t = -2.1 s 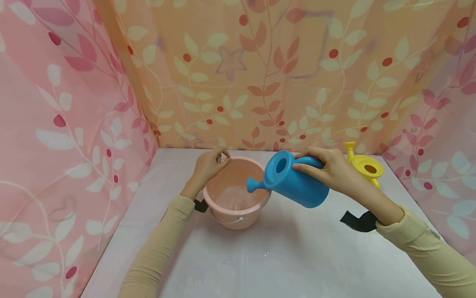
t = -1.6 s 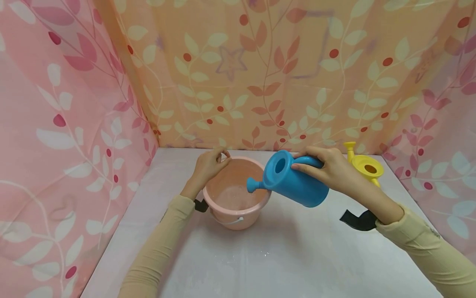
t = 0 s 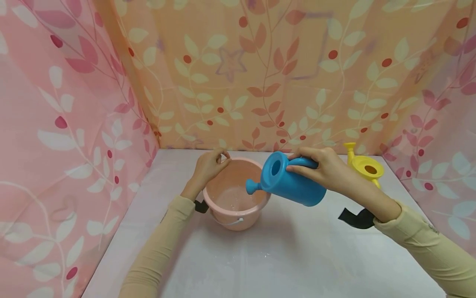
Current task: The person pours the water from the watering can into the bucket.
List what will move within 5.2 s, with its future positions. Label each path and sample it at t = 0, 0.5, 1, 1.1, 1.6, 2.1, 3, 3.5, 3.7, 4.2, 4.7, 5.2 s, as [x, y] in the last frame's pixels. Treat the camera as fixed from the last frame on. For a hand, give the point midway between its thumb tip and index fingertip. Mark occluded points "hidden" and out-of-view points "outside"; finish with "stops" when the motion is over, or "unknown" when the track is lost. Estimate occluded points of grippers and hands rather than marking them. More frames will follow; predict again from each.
blue watering can: [294, 180] [294, 180] [292, 180] [292, 180] [293, 181] [295, 179] [305, 181] [307, 182] [308, 183] [311, 185] [313, 188] [316, 188]
right hand: [289, 166] [288, 167] [286, 168] [286, 168] [286, 169] [290, 169] [307, 167] [311, 169] [314, 169] [319, 171] [325, 172] [329, 174]

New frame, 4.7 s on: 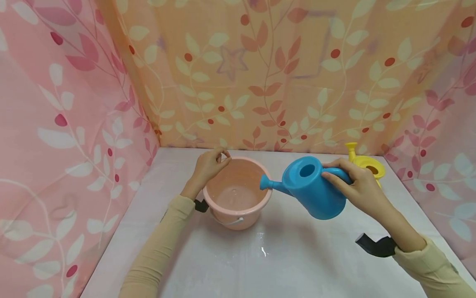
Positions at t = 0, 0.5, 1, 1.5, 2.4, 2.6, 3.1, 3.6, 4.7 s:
blue watering can: [315, 188] [317, 188] [321, 191] [328, 194] [326, 205] [326, 205] [325, 206] [323, 204] [324, 194]
right hand: [326, 172] [330, 174] [336, 176] [345, 181] [349, 199] [349, 200] [347, 202] [343, 204] [338, 199]

